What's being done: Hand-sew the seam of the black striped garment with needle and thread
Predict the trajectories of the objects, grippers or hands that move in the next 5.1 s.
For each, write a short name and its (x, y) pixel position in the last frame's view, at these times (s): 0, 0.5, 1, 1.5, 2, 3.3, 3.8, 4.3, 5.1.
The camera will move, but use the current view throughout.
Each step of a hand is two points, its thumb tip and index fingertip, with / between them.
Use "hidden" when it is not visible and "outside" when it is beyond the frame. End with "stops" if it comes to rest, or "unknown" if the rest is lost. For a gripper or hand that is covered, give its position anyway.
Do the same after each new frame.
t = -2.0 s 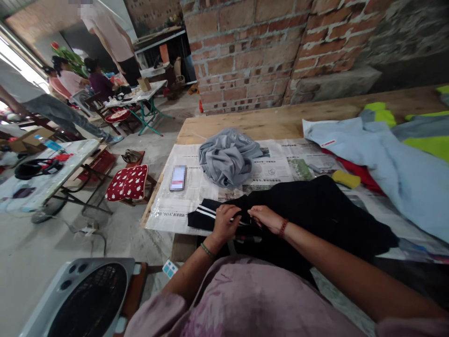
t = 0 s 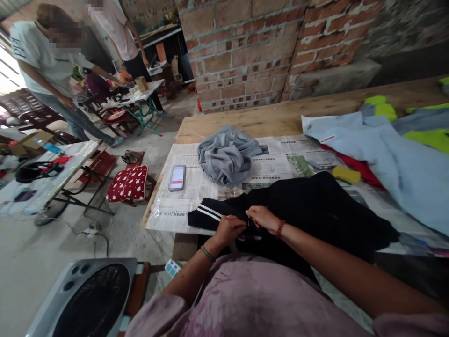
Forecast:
sewing needle with thread: (248, 216) (248, 216) (248, 216) (246, 219) (249, 224) (261, 209) stops
left hand: (245, 227)/(248, 227) (247, 228)/(247, 229) (246, 226)/(248, 228) (246, 223)/(247, 225) (247, 229)/(245, 219) (246, 225)/(247, 227) (244, 226)/(247, 228) (246, 224)/(248, 225) (246, 225)/(248, 224)
right hand: (246, 211)/(250, 217) (246, 211)/(250, 217) (246, 212)/(250, 218) (245, 217)/(248, 222) (247, 220)/(250, 224) (265, 224)/(259, 217) (248, 226)/(250, 230) (255, 227)/(252, 233) (252, 229)/(248, 231)

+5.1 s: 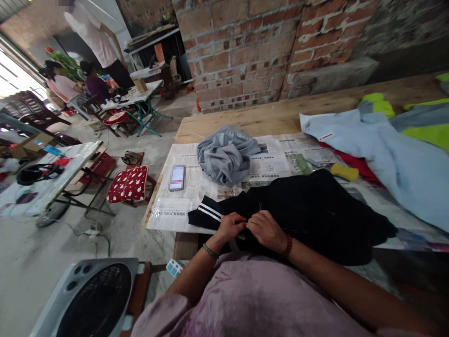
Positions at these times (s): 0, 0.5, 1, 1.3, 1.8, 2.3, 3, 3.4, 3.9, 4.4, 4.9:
sewing needle with thread: (261, 206) (261, 206) (261, 206) (261, 206) (261, 206) (247, 223) (256, 225) (249, 211) (273, 192) (271, 190) (254, 216)
left hand: (245, 223)/(247, 222) (243, 222)/(247, 221) (242, 221)/(245, 221) (241, 220)/(245, 222) (239, 223)/(242, 219) (243, 225)/(247, 224) (240, 225)/(242, 223) (242, 226)/(243, 224) (242, 226)/(243, 225) (240, 226)/(243, 224) (235, 224)/(238, 221)
right hand: (251, 227)/(248, 229) (249, 222)/(247, 228) (252, 227)/(247, 230) (252, 228)/(248, 232) (253, 231)/(248, 234) (251, 228)/(246, 232) (263, 218)/(262, 219) (263, 205)/(259, 205) (275, 194)/(270, 192) (272, 190)/(266, 186) (255, 223)/(254, 226)

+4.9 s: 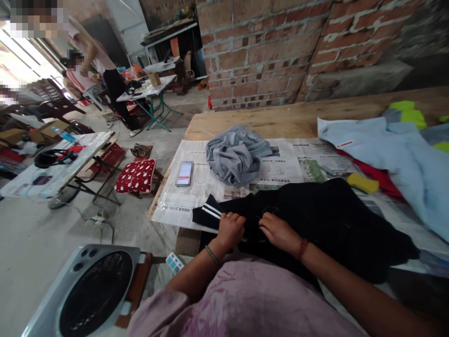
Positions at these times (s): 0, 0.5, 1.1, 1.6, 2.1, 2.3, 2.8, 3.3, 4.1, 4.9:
sewing needle with thread: (261, 219) (267, 218) (267, 217) (267, 217) (266, 217) (266, 218) (266, 218) (266, 224) (260, 216) (256, 232)
left hand: (241, 225)/(244, 222) (196, 205)/(200, 202) (252, 222)/(250, 225) (255, 225)/(261, 218) (250, 223)/(253, 217) (250, 222)/(254, 221) (257, 227)/(257, 224) (251, 232)/(256, 232) (251, 228)/(253, 229) (251, 225)/(253, 230)
right hand: (262, 226)/(261, 229) (266, 227)/(264, 229) (267, 227)/(265, 229) (268, 227)/(265, 229) (266, 225)/(264, 226) (266, 225)/(265, 227) (266, 226)/(265, 227) (271, 229)/(265, 228) (267, 218)/(261, 220) (259, 234)/(257, 240)

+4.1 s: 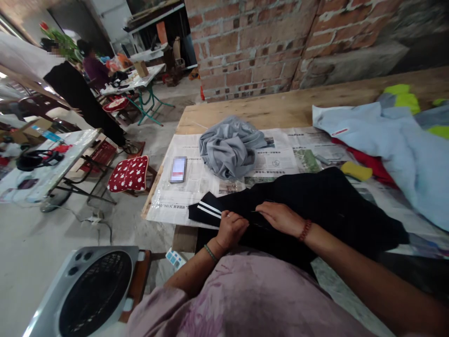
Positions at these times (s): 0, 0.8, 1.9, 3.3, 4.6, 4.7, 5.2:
sewing needle with thread: (255, 211) (252, 226) stops
right hand: (262, 212)/(256, 214) (254, 229)/(253, 235) (253, 228)/(252, 234) (251, 225)/(249, 229) stops

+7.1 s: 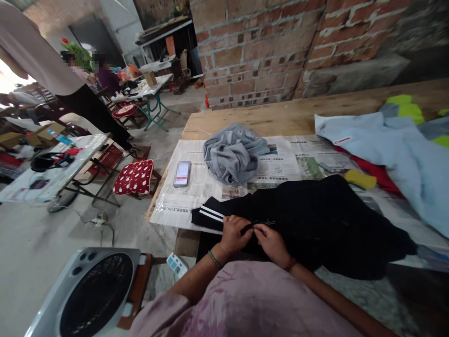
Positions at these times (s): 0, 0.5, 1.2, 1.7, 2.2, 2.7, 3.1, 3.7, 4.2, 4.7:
sewing needle with thread: (253, 227) (255, 227) (249, 220) (248, 217) (248, 215) (250, 216) (250, 217) (253, 211) (252, 211) (254, 204)
right hand: (255, 228)/(250, 229) (256, 229)/(254, 231) (250, 220)/(249, 222) (249, 216)/(250, 217) (249, 214)/(250, 213) (250, 214)/(252, 214) (250, 215)/(252, 214) (254, 207)/(256, 207) (253, 204)/(256, 204) (256, 192)/(260, 195)

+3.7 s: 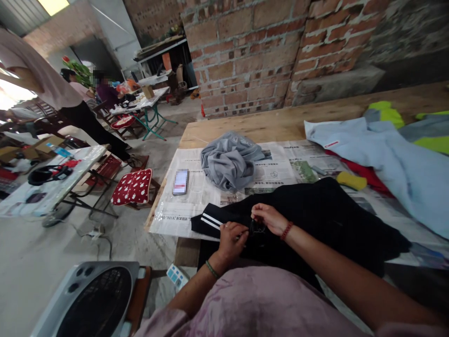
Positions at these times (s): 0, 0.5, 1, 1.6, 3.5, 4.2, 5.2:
sewing needle with thread: (252, 216) (251, 216) (252, 209) (249, 215) (268, 215) stops
left hand: (245, 230)/(248, 228) (248, 227)/(252, 225) (247, 240)/(247, 227) (244, 238)/(247, 236) (220, 220)/(221, 217) (248, 231)/(249, 234) (249, 236)/(251, 233)
right hand: (252, 212)/(255, 212) (251, 209)/(255, 209) (254, 197)/(258, 200) (254, 213)/(246, 216) (275, 240)/(271, 241) stops

